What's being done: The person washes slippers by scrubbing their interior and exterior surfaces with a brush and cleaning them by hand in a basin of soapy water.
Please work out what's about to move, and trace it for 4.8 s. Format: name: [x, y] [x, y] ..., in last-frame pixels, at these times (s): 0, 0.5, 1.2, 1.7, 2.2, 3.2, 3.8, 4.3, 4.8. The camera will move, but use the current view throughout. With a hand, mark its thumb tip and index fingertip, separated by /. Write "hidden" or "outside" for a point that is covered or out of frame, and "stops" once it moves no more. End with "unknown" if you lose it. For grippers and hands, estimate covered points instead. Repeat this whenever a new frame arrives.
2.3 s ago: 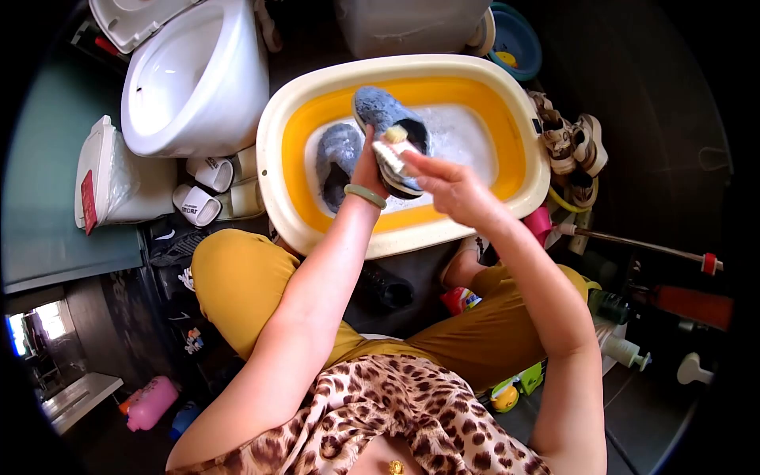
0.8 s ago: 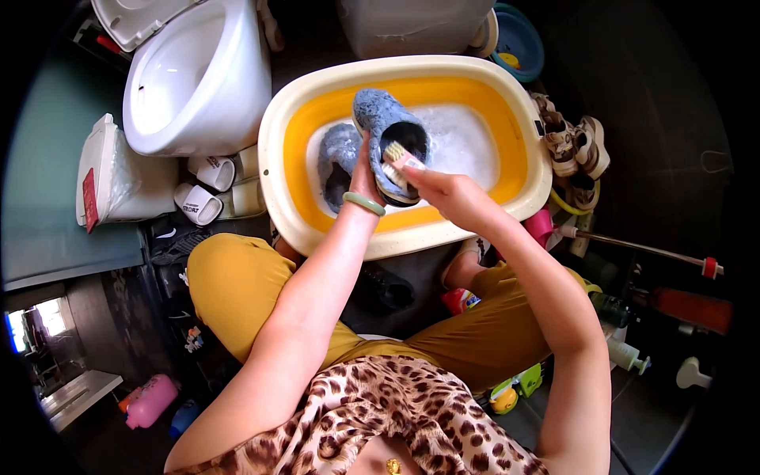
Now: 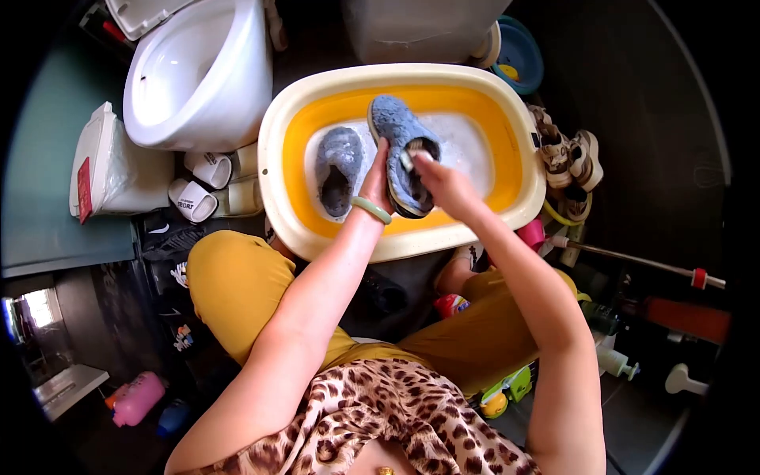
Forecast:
blue-gray fuzzy slipper: [401, 148] [411, 152] [395, 139] [424, 152] [428, 155] [428, 163] [402, 150] [395, 146] [399, 144]
left hand: [371, 118]/[400, 122] [382, 123]/[411, 127] [356, 110]/[390, 109] [395, 122]/[424, 127] [402, 129]/[431, 135] [403, 131]/[427, 138] [374, 124]/[400, 128] [366, 120]/[392, 122] [367, 117]/[397, 119]
right hand: [413, 161]/[407, 149] [410, 145]/[404, 137] [409, 175]/[394, 157] [407, 108]/[398, 101] [412, 142]/[409, 141] [420, 137]/[416, 125] [405, 154]/[400, 146] [404, 155]/[393, 139] [413, 147]/[399, 127]

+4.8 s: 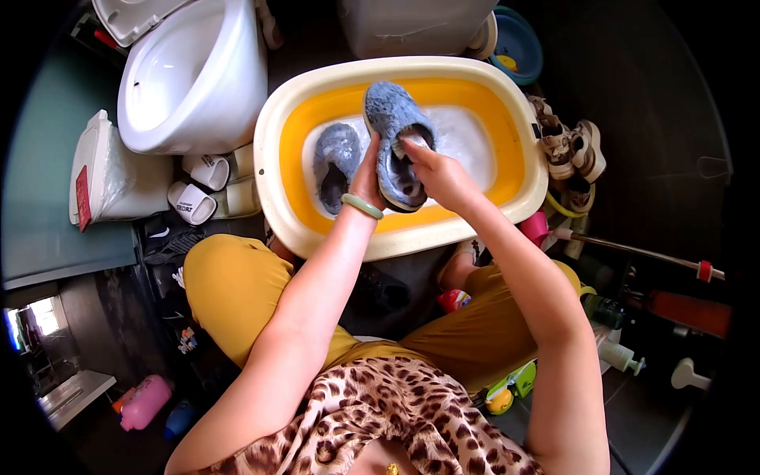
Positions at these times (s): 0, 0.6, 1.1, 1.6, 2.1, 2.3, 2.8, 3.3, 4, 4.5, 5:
blue-gray fuzzy slipper: [397, 138] [406, 140] [404, 142] [404, 149] [411, 151] [387, 135] [387, 137] [396, 148] [378, 141] [381, 139] [386, 139]
pink scrub brush with pale bristles: [407, 144] [400, 149] [413, 146] [411, 152] [393, 165] [385, 172] [388, 155] [404, 157] [389, 181] [396, 181] [387, 170]
left hand: [363, 112]/[394, 112] [366, 115]/[396, 114] [368, 113]/[401, 113] [367, 120]/[398, 122] [373, 121]/[403, 122] [349, 113]/[381, 112] [348, 113]/[383, 109] [357, 121]/[393, 119] [338, 118]/[374, 111] stops
right hand: [410, 141]/[396, 121] [399, 150]/[391, 125] [416, 151]/[402, 130] [408, 154]/[394, 133] [407, 142]/[397, 119] [398, 187]/[379, 162] [400, 169]/[379, 141] [413, 165]/[395, 140] [416, 185]/[389, 162] [421, 198]/[389, 175] [405, 198]/[378, 164]

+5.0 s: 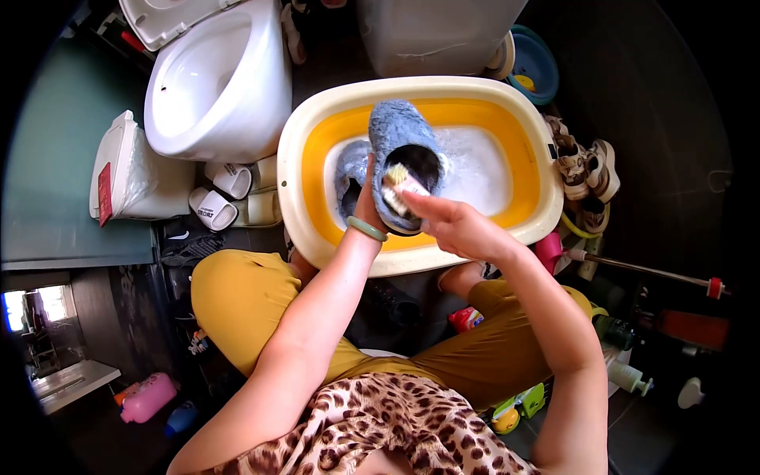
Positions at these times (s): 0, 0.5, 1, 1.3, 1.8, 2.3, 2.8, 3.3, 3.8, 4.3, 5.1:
blue-gray fuzzy slipper: [404, 158] [411, 164] [419, 163] [395, 163] [387, 156] [385, 154] [399, 148] [400, 151] [395, 159] [383, 151] [408, 167]
pink scrub brush with pale bristles: [403, 188] [403, 187] [413, 180] [401, 202] [395, 191] [394, 190] [398, 161] [396, 162] [421, 161] [405, 195] [426, 183]
left hand: [360, 135]/[397, 132] [375, 149]/[398, 141] [385, 158]/[404, 149] [352, 142]/[390, 133] [355, 141]/[382, 135] [353, 140]/[383, 133] [367, 137]/[399, 134] [365, 140]/[399, 136] [360, 132]/[400, 123] [346, 128]/[383, 120] [373, 139]/[415, 140]
right hand: [419, 215]/[394, 181] [413, 213]/[393, 179] [412, 176]/[409, 153] [416, 212]/[399, 187] [413, 202]/[393, 176] [407, 203]/[391, 175] [400, 165]/[392, 144] [398, 163]/[389, 144] [428, 176]/[413, 155] [424, 217]/[395, 188] [436, 189]/[423, 171]

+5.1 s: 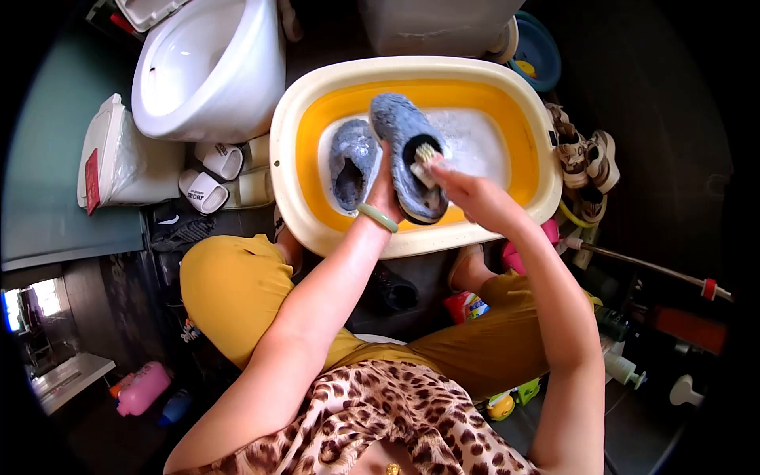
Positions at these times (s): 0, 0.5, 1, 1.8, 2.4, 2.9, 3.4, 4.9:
blue-gray fuzzy slipper: [408, 148] [424, 144] [436, 149] [416, 140] [389, 135] [387, 134] [394, 136] [452, 161]
pink scrub brush with pale bristles: [427, 165] hidden hidden [426, 160] [403, 180] [406, 179] [399, 164] [533, 100]
left hand: [373, 119]/[416, 121] [392, 119]/[428, 120] [407, 129]/[434, 130] [382, 114]/[418, 118] [353, 111]/[388, 111] [350, 110]/[384, 110] [354, 113]/[392, 113] [425, 157]/[433, 162]
right hand: [438, 171]/[424, 153] [418, 134]/[405, 131] [419, 122]/[413, 110] [424, 169]/[415, 153] [409, 197]/[393, 169] [413, 201]/[389, 187] [405, 181]/[385, 155] [534, 144]/[529, 104]

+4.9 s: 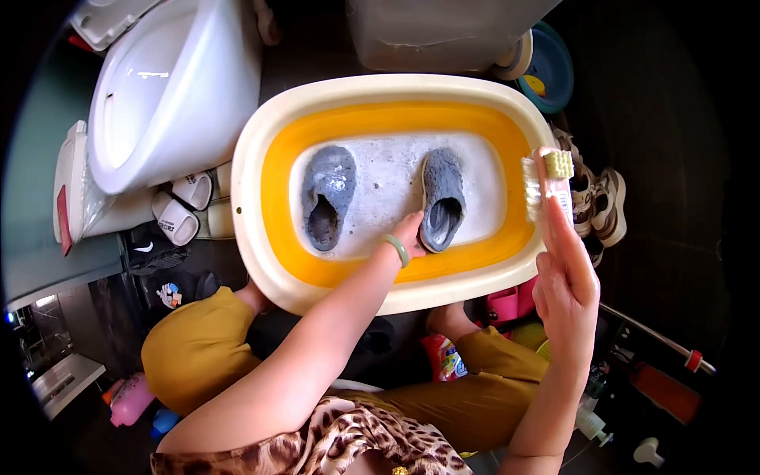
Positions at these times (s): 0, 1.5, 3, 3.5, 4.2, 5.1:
blue-gray fuzzy slipper: [442, 198] [425, 191] stops
blue-gray fuzzy slipper: [328, 196] [328, 181] [354, 216] [367, 246] [357, 233] [336, 231]
pink scrub brush with pale bristles: [549, 186] [458, 158] [405, 162] [425, 184] [409, 179] [408, 179]
left hand: [412, 192]/[421, 195] [310, 156]/[323, 151] [331, 160]/[365, 149] [333, 162]/[384, 153] [335, 172]/[387, 165] [313, 173]/[363, 159]
right hand: [535, 247]/[543, 192] [452, 208]/[452, 162] [392, 167]/[387, 143] [414, 199]/[405, 166] [400, 191]/[395, 162] [405, 194]/[394, 166]

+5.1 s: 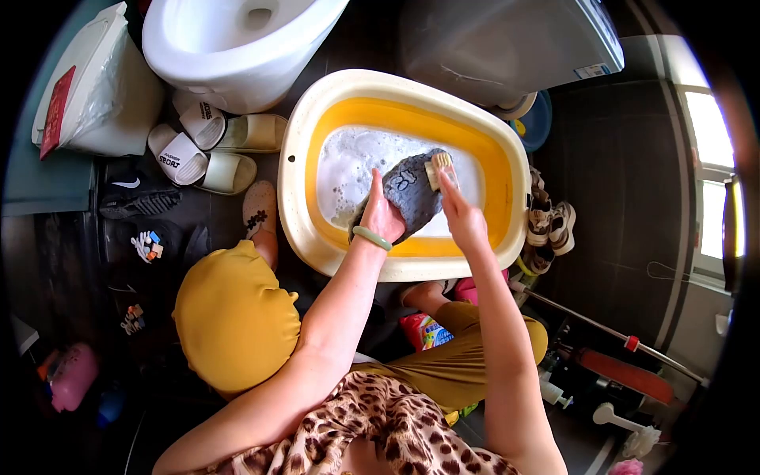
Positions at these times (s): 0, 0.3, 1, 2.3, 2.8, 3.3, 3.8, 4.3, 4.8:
blue-gray fuzzy slipper: [405, 196] [400, 183] [400, 189] [406, 170] [411, 176] [413, 178] [412, 185] [413, 187] [398, 205]
pink scrub brush with pale bristles: [441, 171] [409, 216] [432, 155] [425, 216] [415, 213] [412, 214] [416, 199] [416, 192] [432, 184]
left hand: [366, 146]/[412, 146] [386, 152]/[399, 154] [366, 144]/[390, 139] [366, 137]/[393, 127] [374, 140]/[403, 138] [381, 141]/[408, 147] [377, 143]/[411, 152] [375, 146]/[409, 155] [393, 156]/[415, 161]
right hand: [434, 182]/[432, 159] [407, 235]/[403, 208] [422, 169]/[427, 145] [408, 229]/[413, 201] [410, 222]/[411, 196] [409, 225]/[407, 200] [411, 215]/[409, 190] [414, 210]/[411, 185] [425, 195]/[428, 171]

